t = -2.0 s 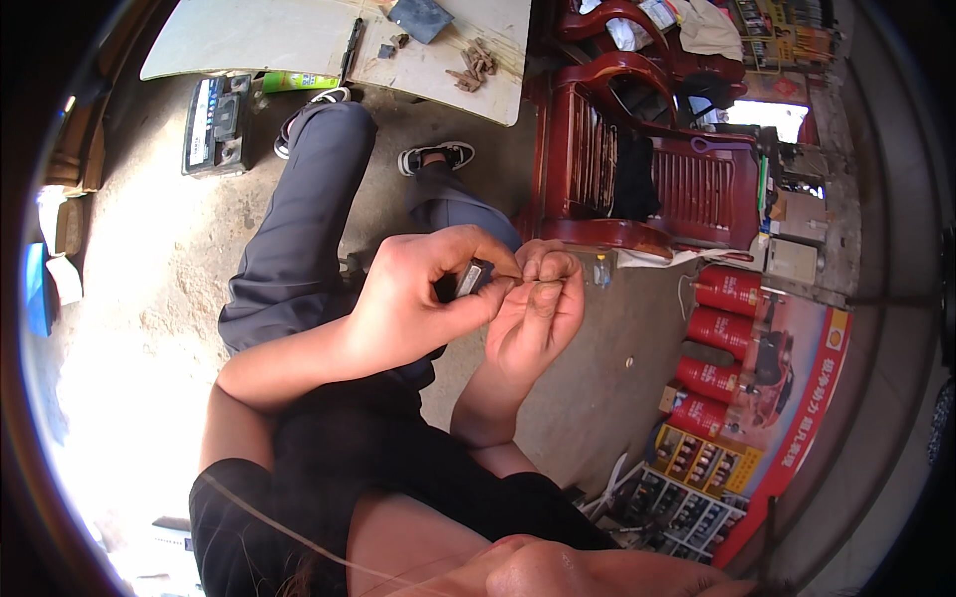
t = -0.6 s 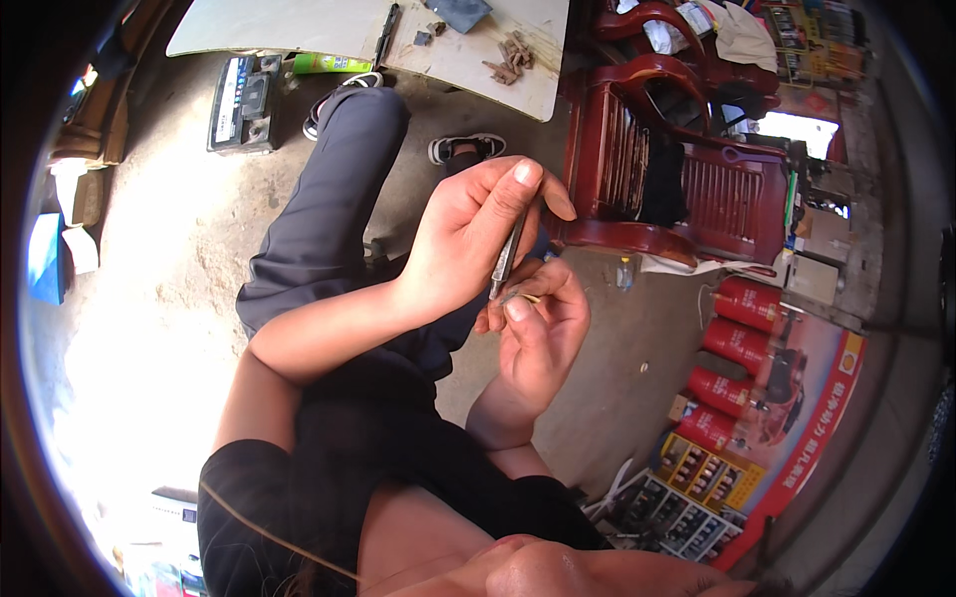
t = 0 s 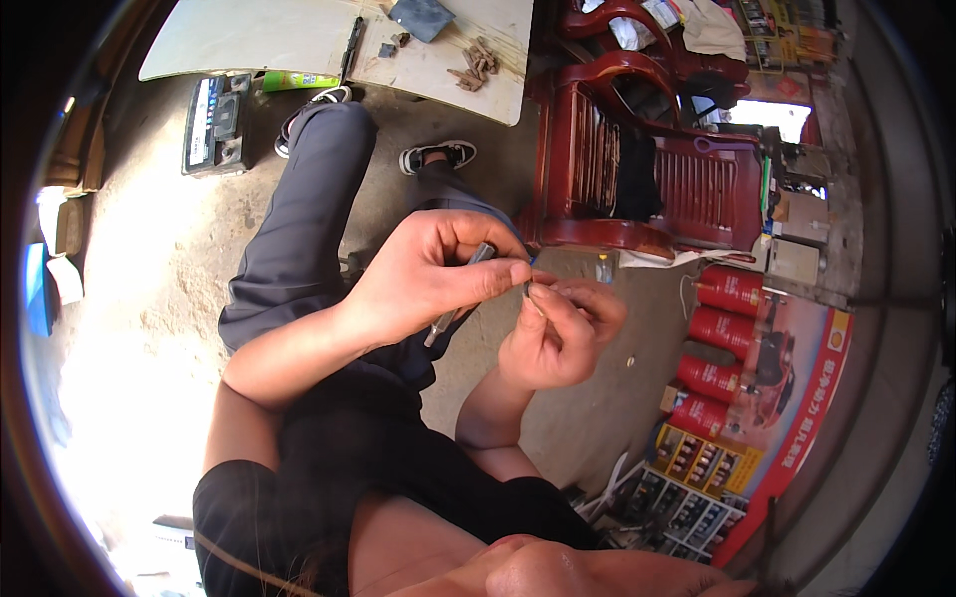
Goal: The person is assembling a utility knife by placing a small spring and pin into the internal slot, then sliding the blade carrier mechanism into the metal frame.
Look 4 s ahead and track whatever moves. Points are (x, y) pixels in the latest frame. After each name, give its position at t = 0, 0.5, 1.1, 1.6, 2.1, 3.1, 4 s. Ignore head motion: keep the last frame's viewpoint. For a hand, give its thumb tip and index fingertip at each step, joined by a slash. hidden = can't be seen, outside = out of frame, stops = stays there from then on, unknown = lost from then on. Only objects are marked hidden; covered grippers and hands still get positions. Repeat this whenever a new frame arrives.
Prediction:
gray metal punch tool: (459, 296) (468, 278) (462, 263) (458, 262) (448, 252) (481, 254) (442, 243)
small yellow and dark patch piece: (527, 288) (537, 278) (485, 301) (476, 302) (490, 300) (534, 284) (471, 303)
left hand: (520, 269)/(516, 274) (504, 269)/(506, 264) (471, 173)/(517, 226) (464, 166)/(504, 224) (445, 169)/(492, 191) (515, 265)/(503, 266) (445, 156)/(492, 196)
right hand: (516, 284)/(538, 285) (527, 282)/(538, 272) (470, 305)/(477, 289) (459, 306)/(468, 290) (475, 301)/(480, 286) (517, 283)/(519, 273) (446, 300)/(465, 288)

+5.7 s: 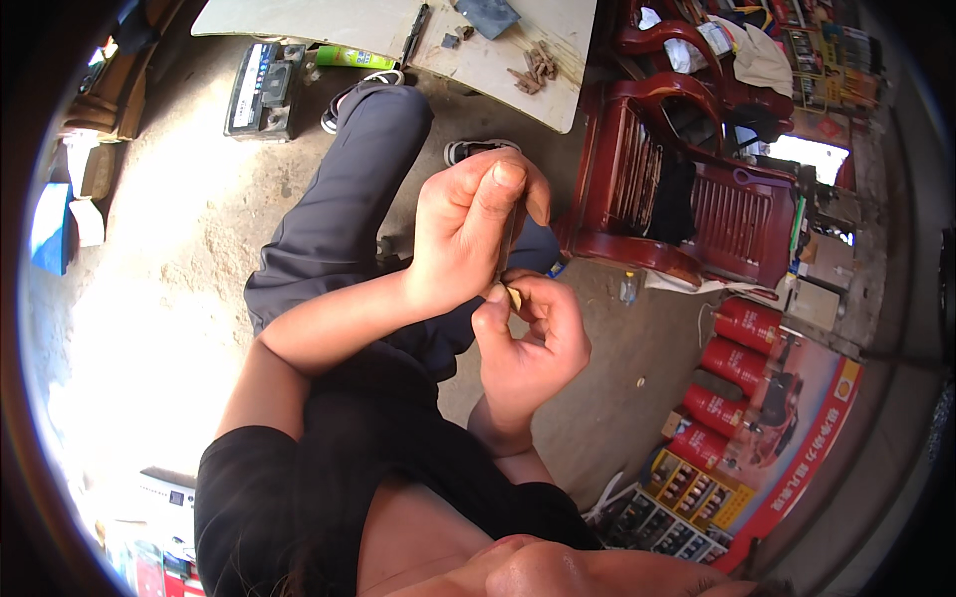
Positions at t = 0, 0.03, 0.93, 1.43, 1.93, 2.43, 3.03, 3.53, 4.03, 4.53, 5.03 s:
left hand: (514, 164)/(536, 216) (514, 162)/(536, 217) (514, 150)/(538, 209) (513, 158)/(533, 210) (510, 160)/(530, 216) (513, 161)/(531, 217) (517, 157)/(532, 217) (519, 143)/(541, 210) (516, 150)/(537, 208) (508, 154)/(529, 214) (503, 140)/(539, 199)

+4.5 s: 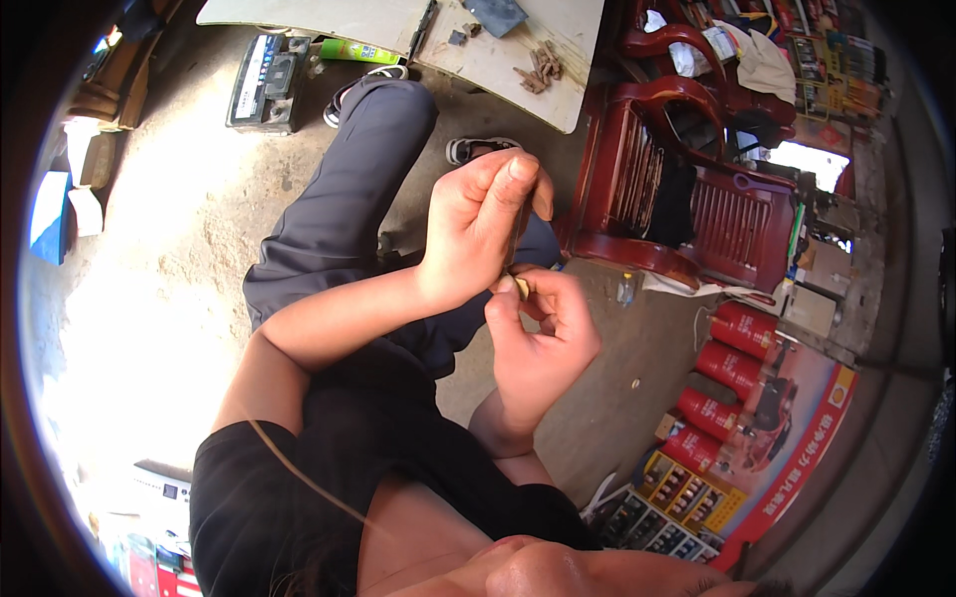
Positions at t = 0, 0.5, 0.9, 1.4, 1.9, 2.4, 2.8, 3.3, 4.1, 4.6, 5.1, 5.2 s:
left hand: (520, 153)/(537, 214) (514, 139)/(547, 200) (516, 151)/(551, 200) (515, 167)/(543, 209) (525, 159)/(543, 210) (536, 161)/(547, 204) (523, 159)/(538, 203) (524, 155)/(542, 204) (517, 142)/(536, 197) (516, 130)/(543, 198) (523, 132)/(547, 198) (526, 134)/(554, 202)
right hand: (503, 285)/(518, 281) (509, 293)/(525, 286) (503, 291)/(520, 285) (501, 286)/(519, 285) (504, 290)/(524, 287) (507, 288)/(528, 284) (504, 284)/(524, 282) (507, 294)/(524, 289) (494, 293)/(511, 286) (525, 289)/(530, 275) (516, 295)/(526, 277) (512, 298)/(523, 278)

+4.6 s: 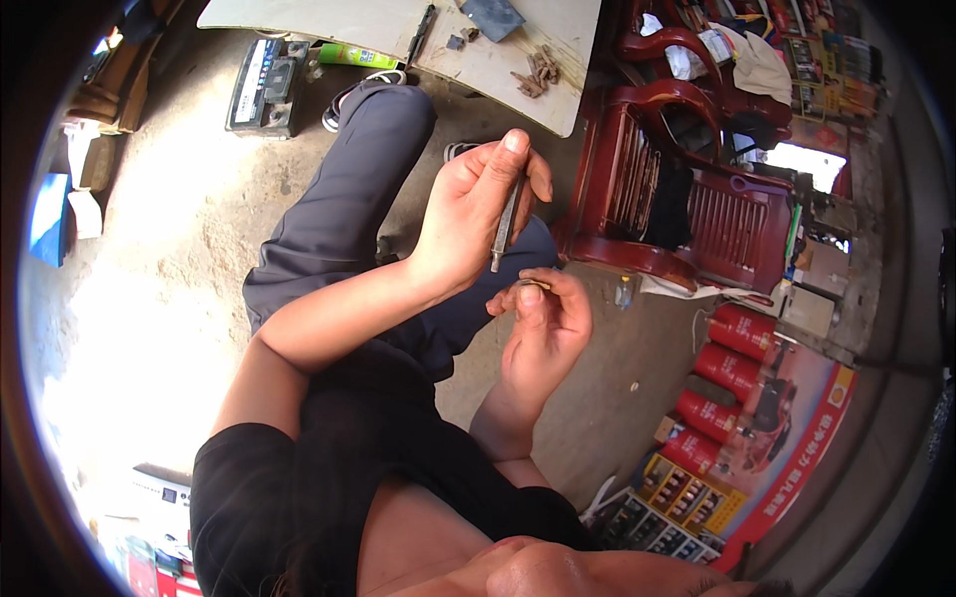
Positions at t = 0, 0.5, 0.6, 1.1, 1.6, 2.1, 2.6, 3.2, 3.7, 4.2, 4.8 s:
gray metal punch tool: (506, 221) (508, 224) (512, 224) (527, 243) (541, 259) (485, 197) (408, 163) (431, 24) (392, 26) (367, 29) (317, 42)
small yellow and dark patch piece: (533, 284) (526, 288) (522, 291) (513, 296) (581, 281) (530, 170) hidden hidden (449, 54) stops
metal utility knife: (421, 34) (421, 34) (421, 34) (421, 34) (421, 34) (421, 34) (421, 34) (424, 19) outside outside outside
right hand: (523, 289)/(528, 276) (514, 295)/(524, 277) (510, 298)/(521, 278) (501, 302)/(504, 283) (574, 284)/(572, 268) (535, 179)/(534, 173) (469, 66)/(488, 63) (413, 50)/(424, 62) (512, 7)/(506, 2) outside (384, 3)/(382, 8)

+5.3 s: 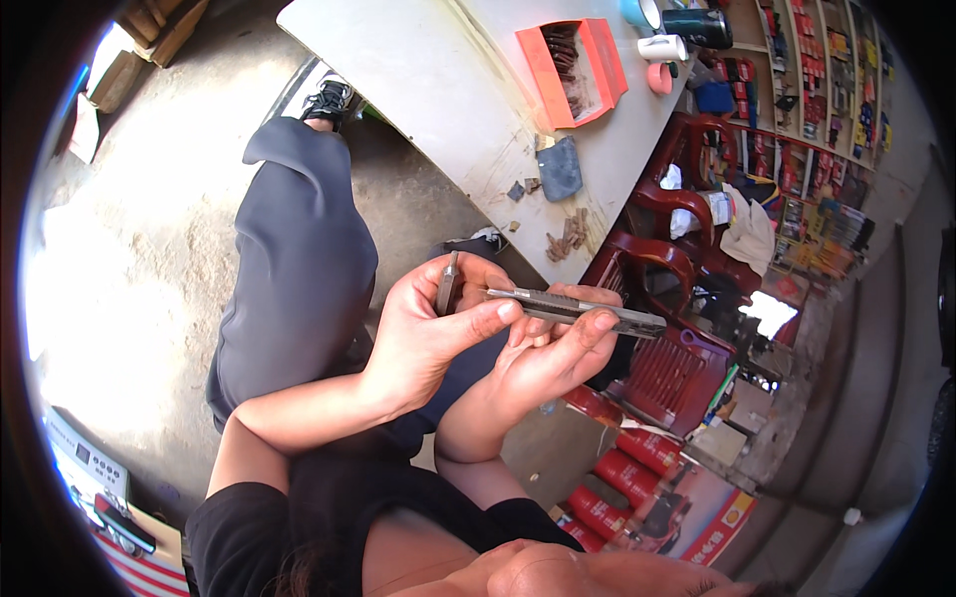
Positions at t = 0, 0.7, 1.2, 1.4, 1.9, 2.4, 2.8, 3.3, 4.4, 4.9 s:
gray metal punch tool: (448, 287) (512, 302) (514, 302) (512, 300) stops
metal utility knife: (575, 310) (637, 336) (630, 341) (627, 342) (623, 338) (620, 334) (620, 332) (619, 336) (617, 341) (612, 341)
left hand: (516, 306)/(499, 292) (510, 317)/(534, 300) (514, 315)/(540, 298) (512, 311)/(536, 293) (504, 312)/(523, 298) stops
right hand: (617, 319)/(575, 295) (590, 311)/(598, 305) (568, 304)/(577, 313) (564, 301)/(575, 313) (556, 294)/(572, 308) (563, 297)/(574, 309) (554, 291)/(569, 306) stops

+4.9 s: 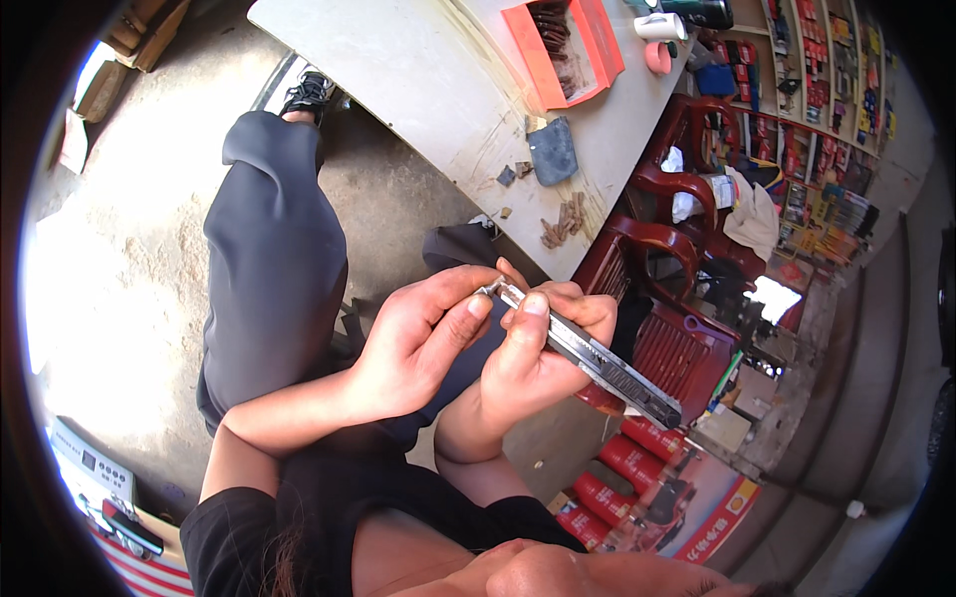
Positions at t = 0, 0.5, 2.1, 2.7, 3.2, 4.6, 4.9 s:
gray metal punch tool: (487, 291) (487, 289) (487, 292) (450, 285) (439, 290) (455, 282) (485, 293)
metal utility knife: (592, 355) (596, 351) (593, 352) (566, 328) (556, 331) (561, 327) (594, 331)
left hand: (482, 307)/(504, 290) (482, 304)/(505, 289) (480, 304)/(506, 292) (474, 297)/(486, 281) (479, 290)/(478, 296) (470, 286)/(486, 283) (473, 296)/(498, 303)
right hand: (533, 290)/(550, 307) (531, 291)/(550, 306) (529, 293)/(548, 306) (505, 301)/(524, 279) (622, 371)/(541, 278) (553, 315)/(541, 282) (577, 317)/(578, 287)

